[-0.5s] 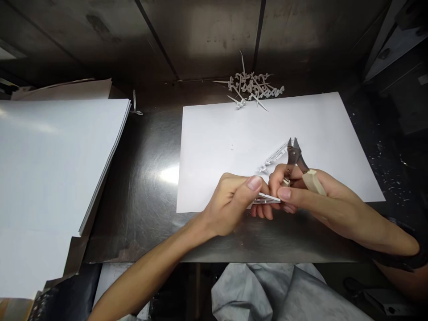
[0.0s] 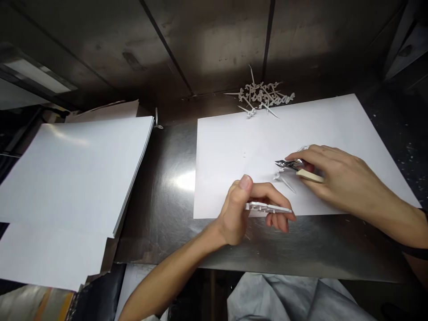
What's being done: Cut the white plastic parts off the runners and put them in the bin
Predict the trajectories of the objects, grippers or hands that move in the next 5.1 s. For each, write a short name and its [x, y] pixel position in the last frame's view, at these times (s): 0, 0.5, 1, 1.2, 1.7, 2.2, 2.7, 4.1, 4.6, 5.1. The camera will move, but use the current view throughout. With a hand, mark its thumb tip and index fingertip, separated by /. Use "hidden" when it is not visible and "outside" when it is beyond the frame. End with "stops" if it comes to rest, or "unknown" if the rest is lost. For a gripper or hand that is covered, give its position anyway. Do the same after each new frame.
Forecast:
side cutters with beige handles: [300, 169] [325, 152] [343, 147] [361, 153] [358, 157] [355, 149] [345, 147] [338, 192] [343, 182] [352, 161]
white plastic frame part: [269, 209] [252, 193] [254, 185] [253, 184] [255, 182] [256, 182] [257, 178] hidden [262, 183] [257, 188]
white plastic frame part: [301, 153] [307, 150] [305, 165] [301, 174] [296, 172] [299, 180] [298, 190] [268, 223] [287, 209] [297, 188]
white plastic runner with spike: [280, 178] [297, 166] [324, 162] [316, 177] [306, 173] [308, 158] [294, 148] [273, 193] [298, 166] [300, 150]
left hand: [247, 172]/[292, 223] [223, 169]/[278, 201] [290, 190]/[288, 179] [286, 183]/[287, 178] [283, 180]/[284, 177] [287, 182]/[281, 179] [289, 181]/[281, 182] [297, 215]/[281, 222] [292, 187]/[291, 198] [294, 196]/[307, 177]
right hand: [300, 170]/[290, 162] [310, 155]/[305, 153] [302, 168]/[300, 168] [306, 170]/[304, 168] [305, 172]/[308, 174] [308, 167]/[311, 175] [311, 164]/[306, 179] [293, 210]/[292, 206] [296, 193]/[305, 196] [300, 177]/[310, 179]

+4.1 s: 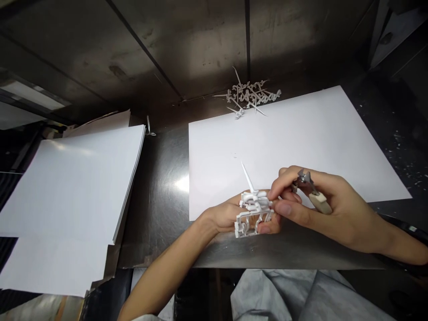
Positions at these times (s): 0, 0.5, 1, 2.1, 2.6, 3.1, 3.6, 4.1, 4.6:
side cutters with beige handles: [312, 189] [317, 179] [325, 158] [330, 160] [326, 157] [333, 167] [317, 178] [314, 184] [314, 181]
white plastic frame part: hidden [249, 183] [241, 189] [249, 194] [256, 198] [264, 197] [267, 199] stops
white plastic frame part: [253, 222] [269, 207] [278, 186] [278, 186] [279, 181] [268, 168] stops
white plastic runner with spike: [253, 193] [268, 168] [271, 155] [275, 161] [280, 162] [278, 159] [280, 161] [276, 162] [276, 162]
left hand: [281, 212]/[270, 219] [275, 186]/[277, 196] [275, 194]/[287, 175] [275, 194]/[288, 187] [271, 197]/[283, 186] [260, 185]/[266, 172] [264, 186]/[267, 173] [257, 181]/[263, 173] [257, 181]/[263, 175]
right hand: [272, 208]/[272, 204] [276, 192]/[284, 194] [280, 176]/[290, 177] [285, 176]/[291, 176] [285, 176]/[289, 174] [289, 187]/[284, 188] [276, 194]/[275, 192] stops

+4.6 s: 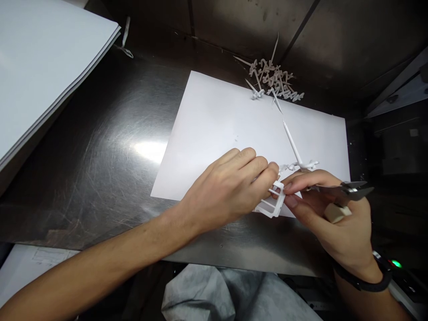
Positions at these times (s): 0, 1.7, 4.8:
side cutters with beige handles: [344, 196] hidden [290, 210]
white plastic frame part: [284, 169] hidden [265, 191]
white plastic runner with spike: [300, 162] hidden [301, 174]

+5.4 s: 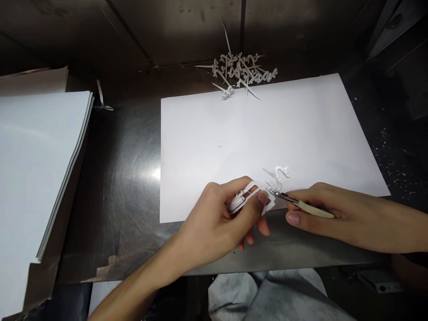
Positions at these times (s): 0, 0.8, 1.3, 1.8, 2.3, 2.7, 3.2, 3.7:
side cutters with beige handles: [299, 204] [303, 203] [302, 201] [296, 196] [293, 174] [284, 181] [291, 171] [295, 143]
white plastic frame part: [251, 197] [258, 197] [257, 198] [250, 194] [250, 191] [254, 194] [255, 192] [226, 225]
white plastic runner with spike: [278, 176] [288, 183] [289, 184] [308, 128] [308, 128] [308, 128] [308, 128] hidden
left hand: [275, 203]/[265, 216] [267, 201]/[271, 207] [267, 202]/[271, 207] [265, 197]/[269, 202] [257, 198]/[271, 191] [259, 202]/[276, 192] [252, 198]/[266, 207] [259, 228]/[228, 237]
right hand: [284, 219]/[312, 231] [299, 204]/[316, 210] [297, 198]/[316, 207] [292, 195]/[319, 207] [280, 178]/[300, 183] [279, 184]/[289, 180] [283, 175]/[297, 176] [293, 150]/[292, 138]

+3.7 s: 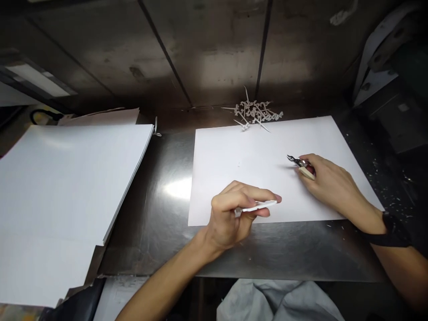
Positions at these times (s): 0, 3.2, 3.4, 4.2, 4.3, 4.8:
side cutters with beige handles: [302, 166] [270, 192] stops
bunch of white plastic runners: [255, 112] [255, 112] [245, 111] [242, 109] [244, 107] [254, 108]
left hand: [276, 210]/[260, 211] [233, 184]/[228, 144] [234, 124]/[227, 98] [244, 115]/[240, 110] [244, 113]/[240, 108] [254, 114]/[252, 106]
right hand: [299, 171]/[298, 162] [251, 129]/[254, 111] [250, 118]/[252, 106] [241, 114]/[241, 107] [240, 111]/[240, 106] [253, 107]/[248, 107]

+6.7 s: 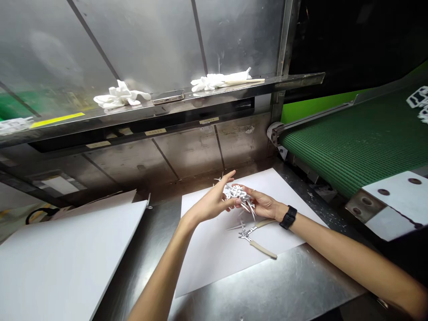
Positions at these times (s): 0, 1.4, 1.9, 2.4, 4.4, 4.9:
white molded runner with two frames: [419, 101] [419, 101] [419, 101] [419, 101] [419, 101] [413, 92]

